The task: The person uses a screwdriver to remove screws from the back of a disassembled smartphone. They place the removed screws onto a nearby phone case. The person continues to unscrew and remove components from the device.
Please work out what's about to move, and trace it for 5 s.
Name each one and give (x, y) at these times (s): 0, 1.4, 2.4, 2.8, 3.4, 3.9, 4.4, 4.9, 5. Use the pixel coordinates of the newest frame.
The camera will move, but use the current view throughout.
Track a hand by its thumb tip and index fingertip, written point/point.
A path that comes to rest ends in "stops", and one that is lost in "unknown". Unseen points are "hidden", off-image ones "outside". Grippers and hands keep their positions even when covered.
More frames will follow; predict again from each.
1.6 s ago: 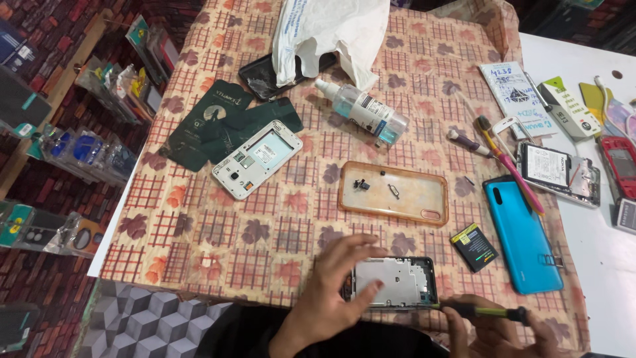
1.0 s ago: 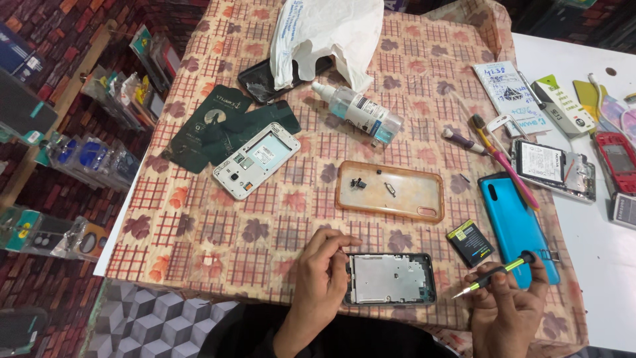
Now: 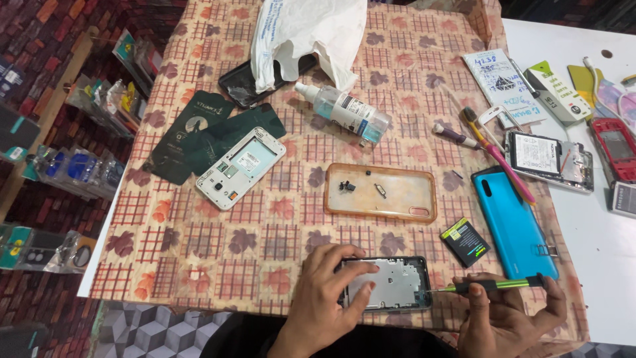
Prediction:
black and yellow-green screwdriver: (487, 285) (482, 273) (472, 264) (473, 256) (466, 254) stops
left hand: (370, 287)/(370, 271) (387, 299)/(380, 273) (389, 300)/(381, 272) (388, 300)/(381, 272) (382, 297)/(375, 272) (381, 297)/(374, 273) (379, 297)/(372, 273) (409, 274)/(412, 257) (410, 270)/(412, 258)
right hand: (478, 284)/(546, 281) (459, 268)/(524, 274) (451, 268)/(499, 262) (450, 268)/(506, 248) (460, 264)/(502, 245) (439, 274)/(498, 254) (448, 269)/(499, 247) stops

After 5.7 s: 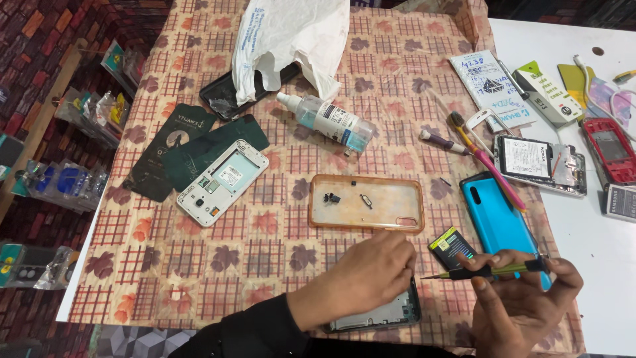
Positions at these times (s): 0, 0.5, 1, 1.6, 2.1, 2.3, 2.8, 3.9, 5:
black and yellow-green screwdriver: (487, 271) (486, 268) (460, 271) (450, 265) (448, 264) (448, 264) (433, 260) (433, 269) (429, 269)
left hand: (406, 271)/(400, 263) (354, 213)/(351, 207) (370, 291)/(376, 267) (382, 288)/(381, 267) (384, 289)/(381, 268) (384, 289)/(379, 266) (381, 288)/(379, 268) (380, 282)/(376, 269) (381, 281)/(381, 269)
right hand: (474, 279)/(535, 268) (478, 274)/(540, 264) (451, 272)/(507, 255) (437, 268)/(493, 252) (435, 264)/(490, 255) (434, 265)/(493, 251) (428, 268)/(466, 244) (424, 282)/(470, 256) (434, 274)/(481, 257)

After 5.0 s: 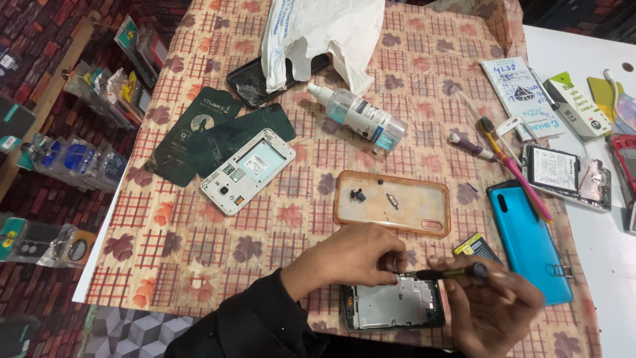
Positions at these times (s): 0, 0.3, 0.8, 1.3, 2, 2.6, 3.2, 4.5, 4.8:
black and yellow-green screwdriver: (444, 273) (441, 274) (442, 275) (485, 282) (490, 274) (485, 275) (468, 284) (466, 286) (459, 289)
left hand: (391, 281)/(392, 270) (390, 283)/(391, 270) (391, 281)/(390, 272) (399, 283)/(394, 272) (405, 264)/(396, 253) (370, 211)/(366, 205) (391, 284)/(386, 262) (401, 291)/(386, 276) (402, 292)/(386, 275)
right hand: (448, 279)/(500, 266) (435, 282)/(482, 265) (426, 287)/(484, 267) (477, 284)/(542, 286) (486, 278)/(550, 281) (478, 276)/(537, 282) (456, 283)/(513, 271) (454, 288)/(509, 272) (453, 295)/(500, 276)

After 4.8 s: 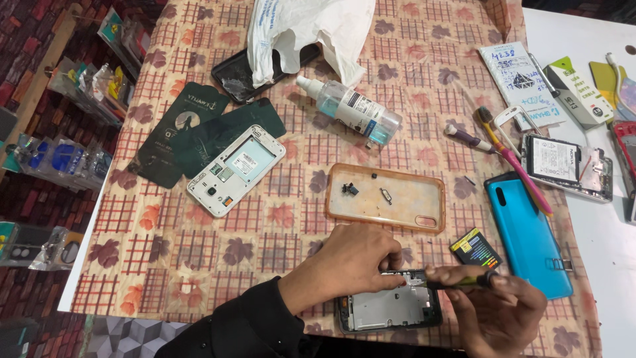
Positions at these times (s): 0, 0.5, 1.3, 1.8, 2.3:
black and yellow-green screwdriver: (457, 282) (461, 287) (458, 287) (459, 288) (461, 296)
left hand: (400, 287)/(384, 269) (399, 286)/(382, 267) (400, 285)/(383, 267) (400, 285)/(399, 280) (398, 288)/(399, 284)
right hand: (451, 288)/(498, 270) (457, 291)/(505, 279) (459, 291)/(505, 284) (462, 293)/(507, 288) (459, 297)/(507, 293)

